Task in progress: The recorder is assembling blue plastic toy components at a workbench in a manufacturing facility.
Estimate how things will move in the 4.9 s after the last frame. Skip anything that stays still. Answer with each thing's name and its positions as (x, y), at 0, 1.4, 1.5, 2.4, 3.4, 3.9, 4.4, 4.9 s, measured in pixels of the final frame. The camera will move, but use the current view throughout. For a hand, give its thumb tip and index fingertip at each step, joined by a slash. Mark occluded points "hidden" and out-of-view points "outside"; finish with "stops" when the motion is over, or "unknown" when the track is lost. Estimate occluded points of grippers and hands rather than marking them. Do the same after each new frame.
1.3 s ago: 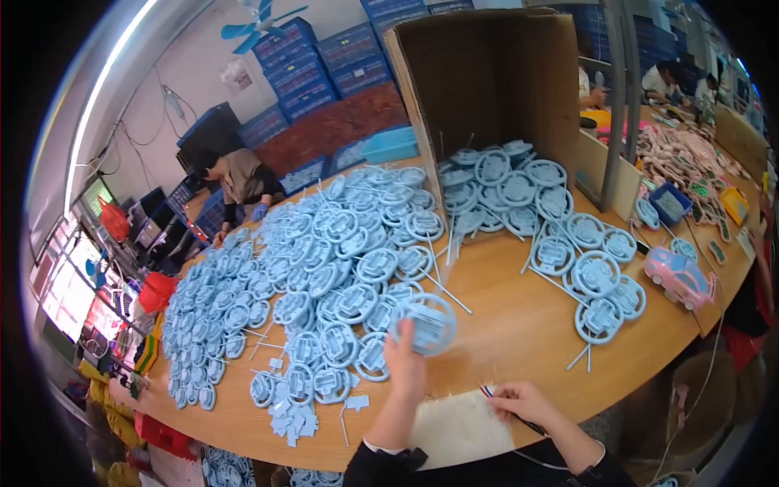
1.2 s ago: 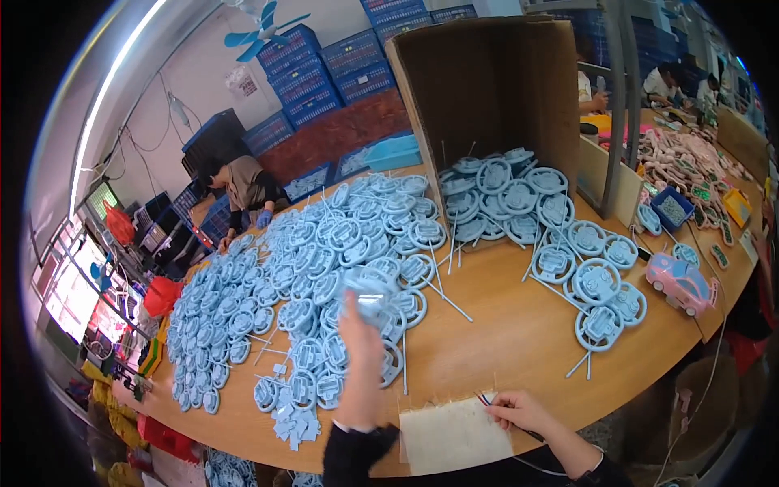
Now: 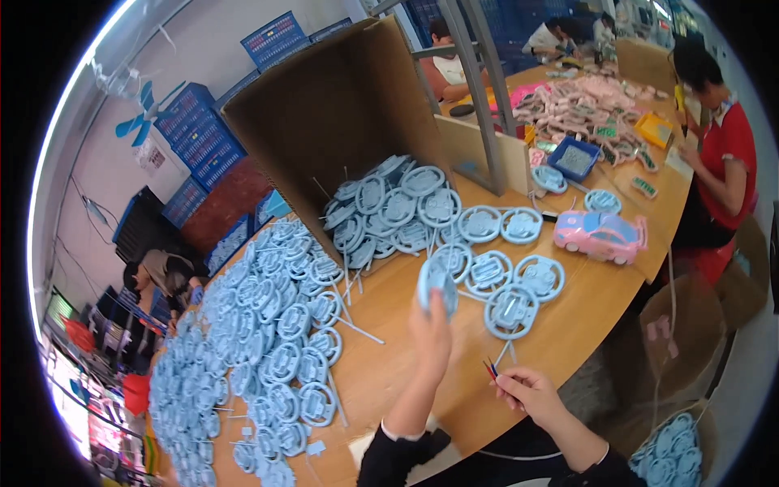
red and blue test leads on black cable: (506, 388) hidden hidden hidden (463, 425) (457, 420) stops
blue toy steering wheel remote: (437, 290) (421, 380) (421, 381) (424, 381) (427, 384) (427, 386) (430, 383) (330, 382)
left hand: (451, 295)/(437, 281) (396, 382)/(409, 366) (397, 382)/(410, 367) (423, 388)/(415, 371) (410, 384)/(415, 372) (411, 386)/(418, 375) (414, 382)/(421, 374) (312, 382)/(313, 376)
right hand: (497, 383)/(492, 387) (427, 400)/(446, 376) (427, 400)/(443, 379) (427, 403)/(430, 382) (425, 405)/(426, 384) (426, 405)/(425, 385) (430, 403)/(430, 385) (442, 415)/(447, 420)

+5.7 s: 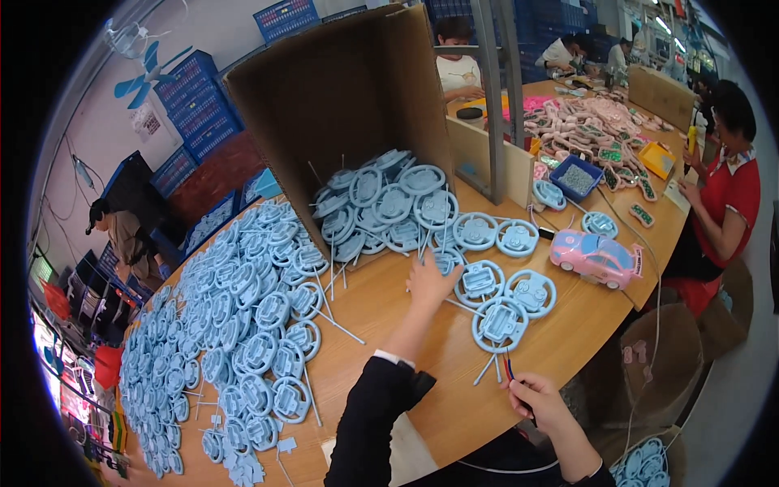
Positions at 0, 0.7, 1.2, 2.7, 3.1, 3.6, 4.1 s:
red and blue test leads on black cable: (517, 392) (466, 410) (434, 400) (452, 421) (447, 422) (445, 422) (432, 414)
blue toy steering wheel remote: (446, 264) (411, 370) (409, 373) (420, 386) (419, 388) (418, 389) (297, 345)
left hand: (458, 273)/(433, 252) (426, 370)/(394, 345) (406, 375)/(409, 359) (420, 397)/(404, 363) (403, 390)/(404, 368) (397, 386)/(404, 371) (274, 344)/(279, 334)
right hand: (515, 383)/(503, 389) (465, 403)/(457, 410) (427, 398)/(432, 397) (423, 408)/(425, 387) (419, 408)/(424, 389) (417, 409)/(421, 389) (423, 412)/(426, 416)

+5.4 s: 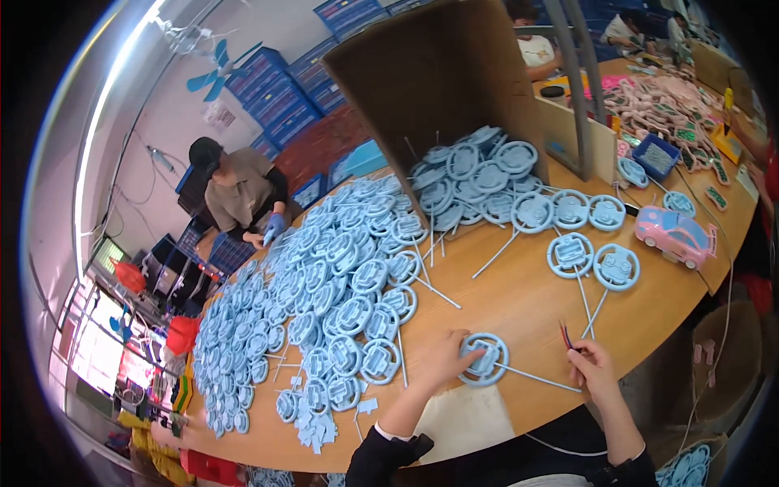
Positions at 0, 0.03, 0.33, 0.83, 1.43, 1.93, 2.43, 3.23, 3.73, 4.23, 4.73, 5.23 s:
red and blue test leads on black cable: (573, 349) (573, 349) (576, 358) (501, 373) (499, 371) (523, 393) (516, 393) (512, 390) (506, 393) (557, 364) (590, 350) (494, 350)
blue toy steering wheel remote: (482, 359) (483, 361) (467, 359) (492, 347) (492, 349) (498, 354) (502, 357) (503, 357) (436, 332) hidden hidden hidden
blue toy steering wheel remote: (571, 254) (571, 254) (571, 254) (571, 254) (571, 254) (571, 254) (571, 254) (571, 254) (571, 254) (571, 254) (543, 274) (483, 325)
left hand: (480, 351)/(460, 337) (482, 352)/(464, 340) (468, 354)/(460, 343) (490, 362)/(470, 332) (492, 362)/(474, 340) (489, 364)/(475, 347) (484, 364)/(470, 338) (480, 357)/(486, 342) (417, 330)/(420, 322) (484, 258)/(476, 248) (548, 278)/(529, 263) (480, 341)/(466, 313)
right hand: (570, 354)/(569, 351) (572, 353)/(571, 350) (575, 364)/(577, 358) (505, 378)/(521, 369) (503, 376)/(521, 367) (500, 378)/(506, 359) (496, 379)/(497, 361) (496, 375)/(500, 363) (500, 391)/(503, 394) (545, 361)/(544, 367) (585, 339)/(582, 347) (500, 358)/(513, 341)

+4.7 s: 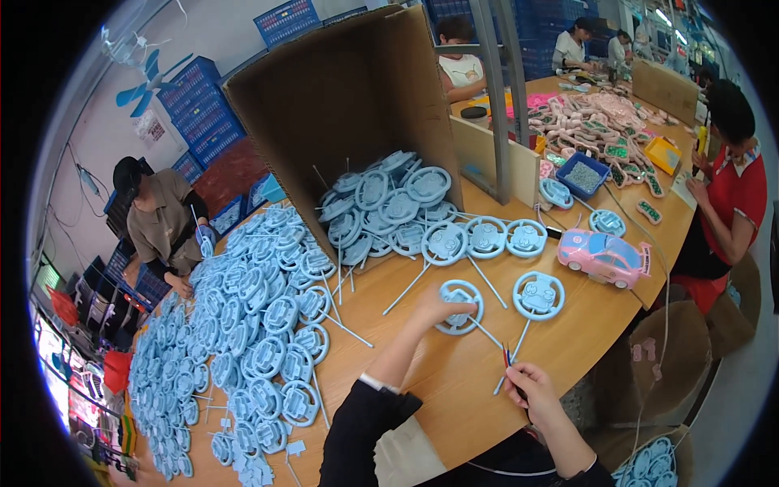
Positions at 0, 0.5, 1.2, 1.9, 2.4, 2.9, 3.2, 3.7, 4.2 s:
red and blue test leads on black cable: (515, 381) (411, 391) (405, 398) (436, 427) (436, 418) (430, 418) (430, 417) (425, 423) (569, 377)
blue toy steering wheel remote: (458, 307) (393, 374) (387, 386) (398, 393) (413, 390) (410, 395) (407, 395) (220, 305) hidden
left hand: (465, 308)/(444, 293) (395, 383)/(377, 354) (402, 391)/(381, 372) (400, 394)/(383, 377) (389, 390)/(376, 368) (391, 386)/(393, 373) (391, 386)/(393, 373) (206, 304)/(217, 297) (524, 299)/(553, 288)
right hand: (509, 371)/(506, 379) (418, 399)/(431, 379) (411, 404)/(435, 377) (410, 414)/(409, 394) (412, 405)/(411, 389) (411, 410)/(412, 392) (410, 409)/(410, 392) (421, 425)/(425, 431) (572, 369)/(563, 373)

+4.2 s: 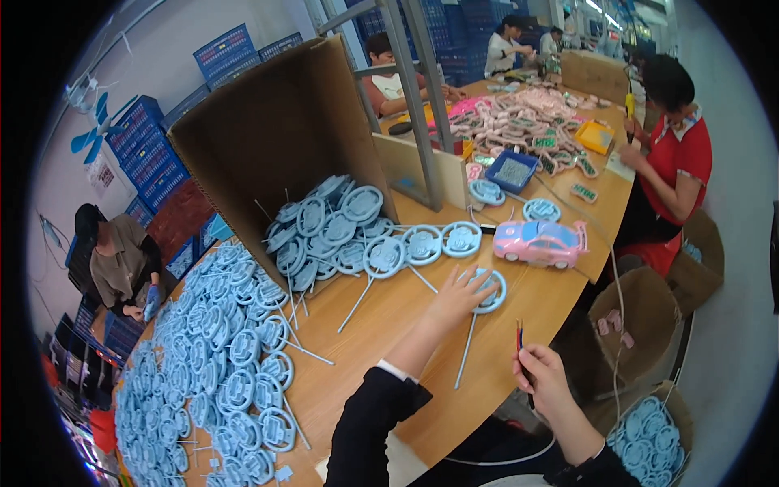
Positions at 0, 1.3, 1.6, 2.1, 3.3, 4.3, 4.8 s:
red and blue test leads on black cable: (523, 360) (398, 428) (395, 429) (396, 430) (415, 429) (445, 403) (460, 392)
blue toy steering wheel remote: (483, 290) (374, 416) (378, 417) (383, 420) (387, 404) hidden hidden
left hand: (469, 297)/(495, 282) (363, 395)/(363, 389) (367, 396)/(368, 391) (374, 399)/(374, 395) (370, 404)/(375, 393) (338, 300)/(331, 284) (393, 269)/(379, 259)
right hand: (524, 353)/(516, 358) (402, 434)/(418, 403) (403, 436)/(417, 404) (400, 433)/(403, 416) (391, 421)/(389, 406) (434, 401)/(434, 405) (457, 387)/(455, 391)

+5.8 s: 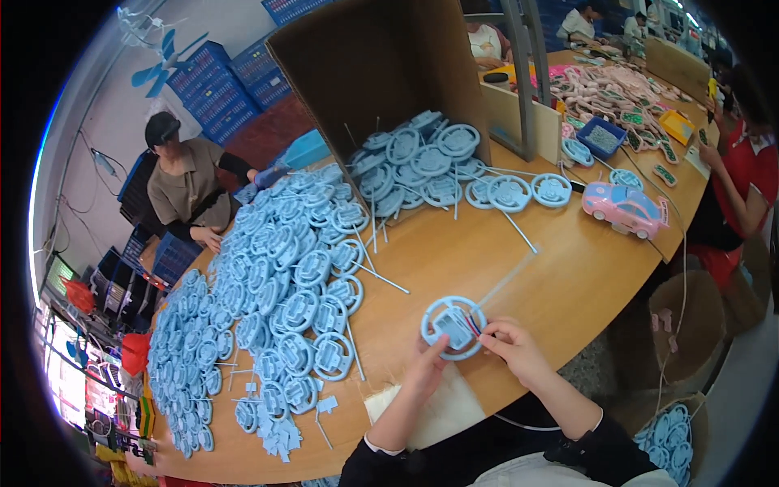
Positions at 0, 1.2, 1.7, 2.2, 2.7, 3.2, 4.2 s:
red and blue test leads on black cable: (478, 334) (492, 374) (481, 369) (477, 374) (481, 373) (477, 373) (488, 371)
blue toy steering wheel remote: (454, 328) (458, 338) (456, 339) (452, 342) (451, 340) (447, 342) hidden
left hand: (448, 338)/(438, 317) (461, 356)/(432, 318) (437, 347)/(439, 327) (436, 343)/(436, 329) (436, 340)/(439, 329) (434, 342)/(436, 331) (384, 232)/(380, 233)
right hand: (485, 338)/(484, 339) (467, 362)/(468, 349) (463, 363)/(463, 343) (458, 366)/(457, 347) (457, 363)/(456, 345) (454, 364)/(453, 349) (478, 365)/(476, 368)

